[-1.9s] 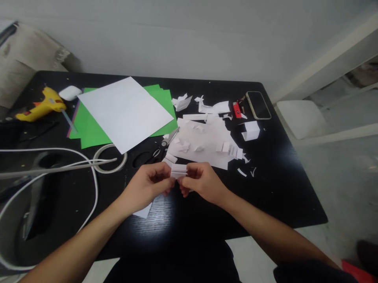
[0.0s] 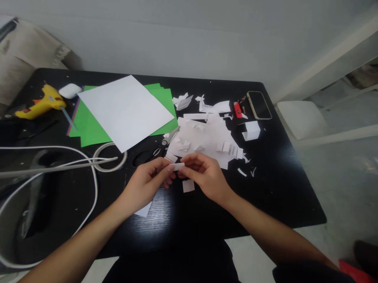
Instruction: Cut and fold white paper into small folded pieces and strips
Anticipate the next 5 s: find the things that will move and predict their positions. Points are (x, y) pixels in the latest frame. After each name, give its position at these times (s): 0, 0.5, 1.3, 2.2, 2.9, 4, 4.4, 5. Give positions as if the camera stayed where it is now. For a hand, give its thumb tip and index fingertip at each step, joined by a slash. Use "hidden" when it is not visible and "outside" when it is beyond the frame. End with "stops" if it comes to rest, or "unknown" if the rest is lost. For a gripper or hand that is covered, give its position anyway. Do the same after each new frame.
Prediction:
left hand: (176, 166)/(178, 173) (174, 169)/(176, 166) (175, 167)/(177, 169) (177, 170)/(181, 164) (175, 171)/(175, 170) (171, 166)/(172, 165) (176, 168)/(175, 159) (174, 168)/(169, 161)

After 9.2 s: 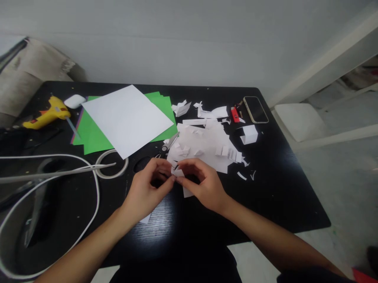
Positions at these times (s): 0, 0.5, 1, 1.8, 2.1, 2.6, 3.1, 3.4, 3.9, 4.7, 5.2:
left hand: (174, 176)/(171, 167) (175, 175)/(170, 166) (174, 175)/(171, 177) (175, 177)/(174, 179) (174, 176)/(173, 179) (173, 176)/(169, 179) (171, 174)/(168, 176) (170, 174)/(169, 175) (176, 180)/(178, 181) (172, 176)/(172, 177) (173, 177)/(174, 178)
right hand: (177, 179)/(178, 165) (181, 175)/(175, 168) (176, 181)/(175, 168) (179, 178)/(178, 170) (180, 177)/(178, 169) (180, 177)/(178, 169) (183, 175)/(186, 168) (184, 174)/(185, 172) (184, 170)/(190, 166) (188, 171)/(175, 169) (183, 174)/(177, 170)

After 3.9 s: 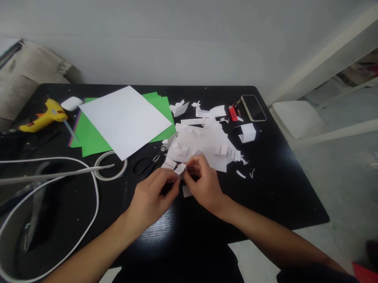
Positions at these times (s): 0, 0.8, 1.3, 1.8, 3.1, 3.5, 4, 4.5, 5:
small creased white paper piece: (180, 170) (177, 170) (176, 171) (177, 172) (177, 170) (176, 177) (174, 175) (174, 171) (174, 167)
left hand: (175, 180)/(177, 181) (171, 176)/(171, 177) (172, 177)/(174, 178) (171, 177)/(172, 178) (174, 173)/(172, 167) (176, 174)/(175, 177) (173, 168)/(169, 174) (172, 167)/(168, 171) (172, 171)/(169, 158)
right hand: (183, 170)/(189, 166) (187, 171)/(174, 169) (182, 174)/(176, 171) (183, 175)/(174, 172) (176, 176)/(183, 165) (171, 187)/(178, 167) (175, 178)/(181, 167) (172, 179)/(180, 168) (177, 169)/(178, 169)

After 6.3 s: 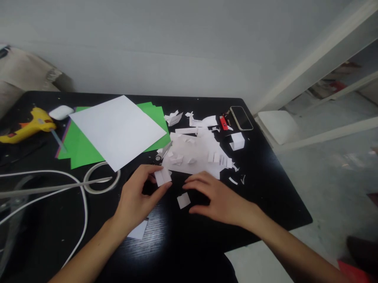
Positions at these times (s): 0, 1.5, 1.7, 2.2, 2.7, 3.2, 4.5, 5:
small creased white paper piece: (162, 177) (136, 162) (145, 167) (167, 184) (165, 188) (161, 190) stops
small white paper square: (184, 200) (160, 176) (163, 181) (169, 187) stops
large off-white paper sheet: (193, 154) (193, 154) (193, 154) (193, 154) (192, 156) (194, 157) (192, 158) (197, 139)
left hand: (168, 182)/(162, 169) (152, 168)/(144, 160) (160, 175)/(154, 163) (171, 187)/(174, 176) (171, 187)/(172, 171) (161, 176)/(161, 163) (159, 174)/(156, 162) (160, 175)/(158, 165)
right hand: (192, 207)/(184, 189) (167, 177)/(162, 176) (171, 179)/(169, 181) (204, 165)/(202, 158) (201, 168)/(206, 142) (205, 149)/(201, 139) (205, 149)/(203, 144) (215, 130)/(215, 132)

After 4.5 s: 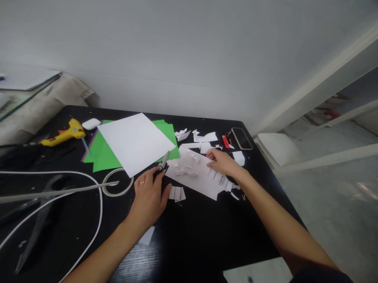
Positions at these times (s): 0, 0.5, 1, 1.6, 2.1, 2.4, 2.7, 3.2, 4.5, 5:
small white paper square: (147, 236) (147, 236) (147, 236) (147, 236) (147, 236) (147, 236) (147, 236) (147, 236) (153, 230) (176, 204)
large off-white paper sheet: (197, 171) (203, 154) (219, 132) (201, 142) (186, 157) (161, 162) (152, 156) (152, 159) (155, 161) (158, 163)
left hand: (167, 183)/(165, 172) (168, 184)/(166, 174) (180, 203)/(186, 186) (178, 197)/(181, 182) (158, 176)/(167, 170) (155, 165)/(155, 170) (153, 166)/(154, 171) (153, 165)/(151, 170) (151, 166)/(150, 168) (154, 167)/(156, 168)
right hand: (209, 164)/(207, 159) (219, 147)/(218, 149) (240, 133)/(241, 132) (220, 149)/(220, 149) (204, 165)/(206, 162) (176, 215)/(178, 201) (180, 206)/(177, 207) (183, 204)/(180, 206) (158, 229)/(148, 230) (194, 177)/(191, 175)

